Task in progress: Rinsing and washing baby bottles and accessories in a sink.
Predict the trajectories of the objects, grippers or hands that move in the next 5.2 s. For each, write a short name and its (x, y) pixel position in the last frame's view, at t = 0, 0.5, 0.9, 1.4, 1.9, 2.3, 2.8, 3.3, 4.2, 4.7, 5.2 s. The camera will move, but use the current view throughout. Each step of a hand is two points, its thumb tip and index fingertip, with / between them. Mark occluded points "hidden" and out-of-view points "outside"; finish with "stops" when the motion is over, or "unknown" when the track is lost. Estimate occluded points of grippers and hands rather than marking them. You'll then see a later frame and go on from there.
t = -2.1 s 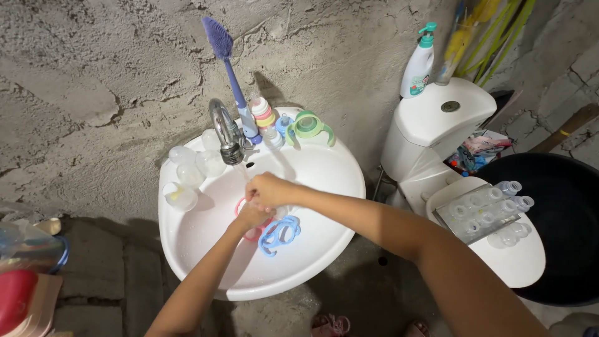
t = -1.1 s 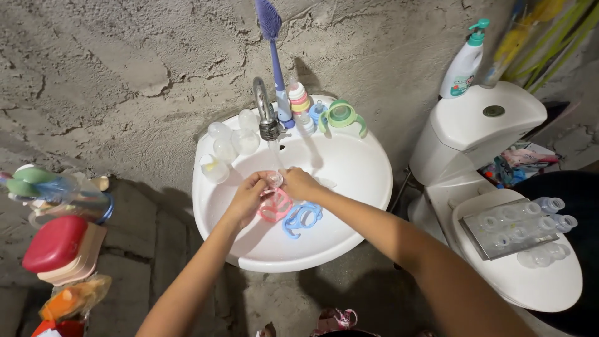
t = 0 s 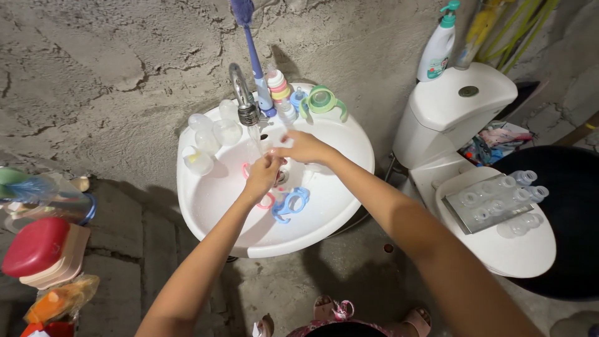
bunch of clear bottle nipples with weighted straws: (263, 157) (259, 164) (233, 171) (249, 172) (260, 167) (271, 170) (248, 179) (236, 177) (235, 172) (245, 166) (258, 173)
left hand: (280, 157)/(285, 165) (265, 161)/(267, 162) (235, 165)/(240, 170) (248, 159)/(262, 162) (267, 173)/(270, 171) (268, 178)/(267, 165) (257, 178)/(263, 175) (249, 169)/(249, 170) (244, 166)/(240, 156) (245, 158)/(247, 160) (277, 166)/(276, 160)
right hand: (272, 157)/(281, 141) (311, 174)/(308, 166) (272, 179)/(266, 169) (251, 162)/(250, 154) (268, 172)/(268, 168) (257, 191)/(249, 177) (265, 216)/(265, 205) (259, 186)/(264, 178) (250, 165)/(259, 165) (248, 150)/(250, 145) (233, 140)/(242, 151)

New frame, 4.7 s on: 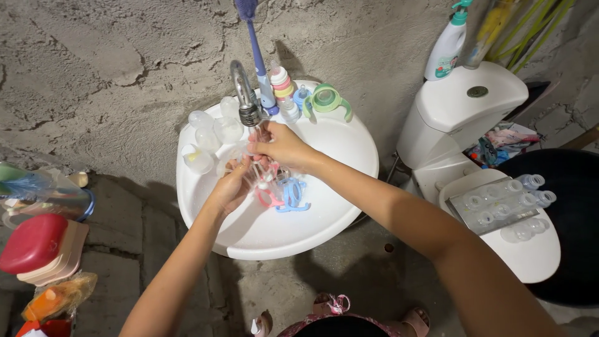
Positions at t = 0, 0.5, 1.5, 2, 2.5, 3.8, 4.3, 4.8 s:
bunch of clear bottle nipples with weighted straws: (247, 162) (259, 169) (259, 161) (265, 164) (271, 160) (255, 164) (267, 164) (275, 157)
left hand: (246, 154)/(248, 157) (278, 162)/(277, 156) (271, 150)/(273, 148) (276, 161)/(279, 160) (285, 162)/(285, 161) (265, 165)/(265, 160) (274, 153)/(280, 157) (284, 157)/(287, 152)
right hand: (249, 146)/(252, 141) (235, 136)/(244, 147) (265, 176)/(263, 180) (264, 181)/(259, 187) (274, 175)/(265, 175) (263, 171)/(258, 176) (278, 161)/(259, 176) (296, 163)/(287, 160)

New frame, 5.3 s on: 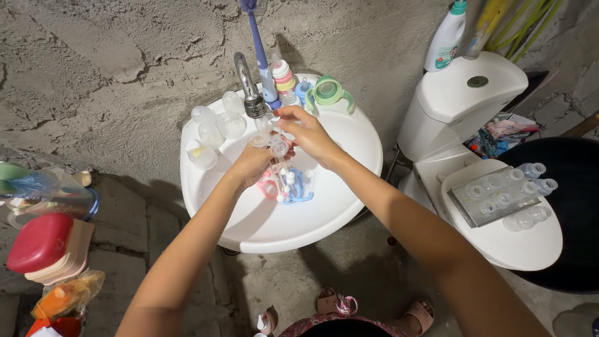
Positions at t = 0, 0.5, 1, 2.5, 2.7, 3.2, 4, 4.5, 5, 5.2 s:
bunch of clear bottle nipples with weighted straws: (276, 149) (268, 154) (266, 143) (237, 145) (233, 142) (236, 144) (263, 150) (282, 137) (287, 150) (291, 146)
left hand: (286, 146)/(288, 139) (278, 146)/(284, 139) (272, 132)/(282, 133) (227, 131)/(239, 128) (228, 125)/(238, 124) (225, 122)/(245, 120) (257, 171)/(272, 169) (239, 151)/(270, 163) (241, 147)/(270, 158) (247, 149)/(275, 162)
right hand: (283, 122)/(277, 114) (271, 128)/(264, 127) (271, 126)/(264, 121) (266, 124)/(267, 108) (272, 139)/(255, 155) (265, 153)/(250, 173) (257, 146)/(262, 161) (271, 134)/(275, 142) (281, 151)/(283, 160) (285, 150)/(288, 159)

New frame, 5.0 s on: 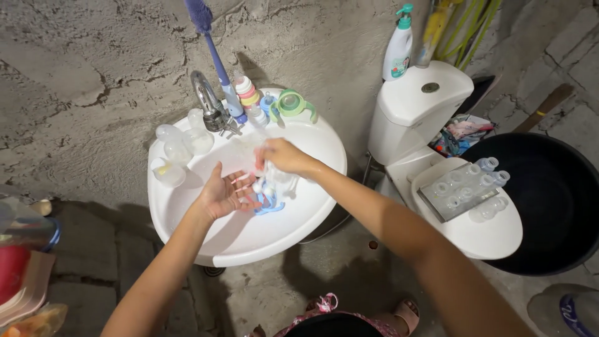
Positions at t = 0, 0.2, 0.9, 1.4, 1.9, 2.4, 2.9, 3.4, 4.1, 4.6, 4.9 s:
bunch of clear bottle nipples with weighted straws: (264, 161) (268, 156) (313, 133) (368, 96) (456, 101) (488, 121) (529, 153) (529, 202) (548, 160) (539, 159) (509, 176)
clear bottle nipple with straw: hidden hidden hidden hidden hidden hidden hidden hidden outside (579, 129) (541, 142)
left hand: (219, 161)/(249, 171) (224, 163)/(253, 174) (297, 125)/(318, 146) (366, 77)/(383, 91) (470, 102)/(469, 104) (506, 122)/(501, 116) (553, 155)/(540, 151) (526, 197)/(517, 198) (564, 149)/(557, 158) (557, 154)/(548, 158) (525, 169)/(515, 172)
right hand: (258, 162)/(261, 171) (262, 161)/(265, 170) (335, 103)/(323, 154) (422, 88)/(385, 119) (494, 100)/(482, 87) (558, 110)/(543, 86) (555, 155)/(535, 132) (569, 196)/(525, 173) outside (578, 140)/(568, 127) (542, 153)/(531, 140)

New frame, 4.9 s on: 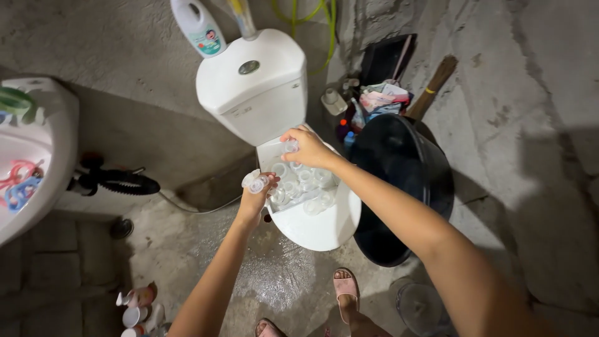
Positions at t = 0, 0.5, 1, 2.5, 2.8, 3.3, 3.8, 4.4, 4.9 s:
bunch of clear bottle nipples with weighted straws: (256, 183) (257, 213) (255, 211) (278, 183) (280, 186) (280, 219) (274, 225) (279, 215) (288, 186)
clear bottle nipple with straw: (289, 146) (271, 162) (269, 171) hidden hidden hidden hidden hidden hidden
clear straw with white weight: hidden hidden hidden (313, 154) (317, 153) (311, 195) (310, 208) hidden hidden
left hand: (271, 176)/(275, 176) (269, 208)/(272, 204) (273, 206)/(271, 208) (289, 177)/(295, 178) (294, 183)/(297, 179) (291, 218)/(292, 210) (288, 235)/(294, 215) (292, 224)/(299, 205) (299, 183)/(304, 175)
right hand: (283, 159)/(282, 142) (270, 171)/(268, 155) (268, 177)/(265, 167) (309, 142)/(316, 139) (314, 145)/(320, 141) (309, 201)/(312, 195) (310, 214)/(312, 206) (287, 211)/(281, 203) (307, 155)/(310, 150)

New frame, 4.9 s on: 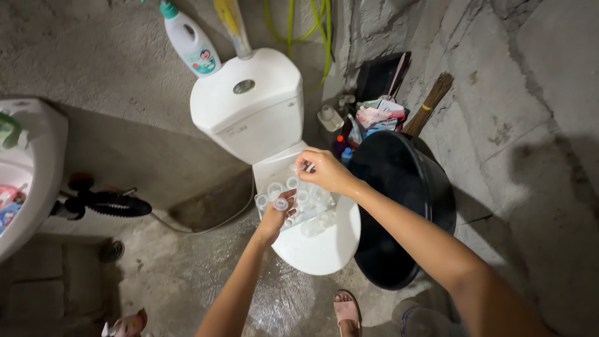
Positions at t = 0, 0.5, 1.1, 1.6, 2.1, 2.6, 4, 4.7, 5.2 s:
bunch of clear bottle nipples with weighted straws: (281, 204) (284, 192) (285, 194) (289, 192) (293, 193) (296, 194) (294, 202) (291, 201) (313, 216)
clear straw with white weight: (300, 173) (315, 159) (316, 161) (304, 166) (310, 178) (310, 180) (324, 169) (319, 180) hidden
left hand: (292, 201)/(298, 193) (295, 187)/(300, 183) (297, 188)/(301, 185) (301, 187)/(304, 191) (306, 190)/(308, 185) (308, 188)/(310, 191) (310, 201)/(304, 195) (306, 199)/(301, 194) (322, 217)/(314, 214)
right hand: (298, 173)/(301, 168) (310, 151)/(313, 146) (313, 157)/(314, 152) (300, 173)/(295, 164) (307, 185)/(303, 178) (310, 181)/(311, 177) (322, 170)/(325, 166) (318, 180)/(319, 177) (315, 210)/(322, 213)

